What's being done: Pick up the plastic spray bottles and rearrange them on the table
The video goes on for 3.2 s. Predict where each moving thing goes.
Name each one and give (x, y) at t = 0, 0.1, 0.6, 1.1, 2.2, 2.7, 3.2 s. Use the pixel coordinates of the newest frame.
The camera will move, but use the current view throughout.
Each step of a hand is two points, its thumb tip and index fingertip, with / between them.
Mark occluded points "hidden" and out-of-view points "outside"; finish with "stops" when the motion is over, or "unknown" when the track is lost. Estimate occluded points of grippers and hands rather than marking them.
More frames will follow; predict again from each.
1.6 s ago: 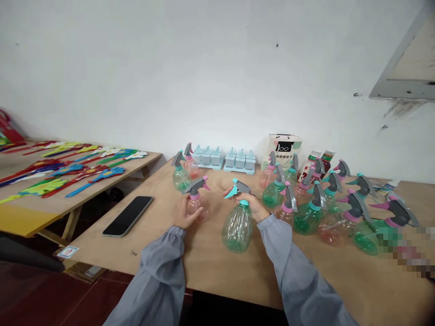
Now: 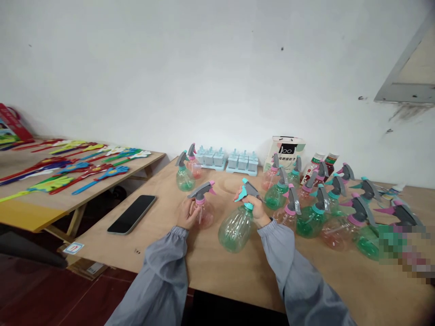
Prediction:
green spray bottle with teal trigger: (239, 221) (237, 220) (245, 207) (243, 188) (250, 174) stops
pink spray bottle with pink trigger: (203, 207) (203, 207) (204, 207) (204, 208) (222, 211) (233, 213) (240, 212)
right hand: (241, 197)/(235, 193) (239, 196)/(235, 194) (241, 191)/(247, 181) (235, 194)/(251, 186) (239, 187)/(254, 185) (225, 198)/(229, 183) (233, 193)/(230, 189)

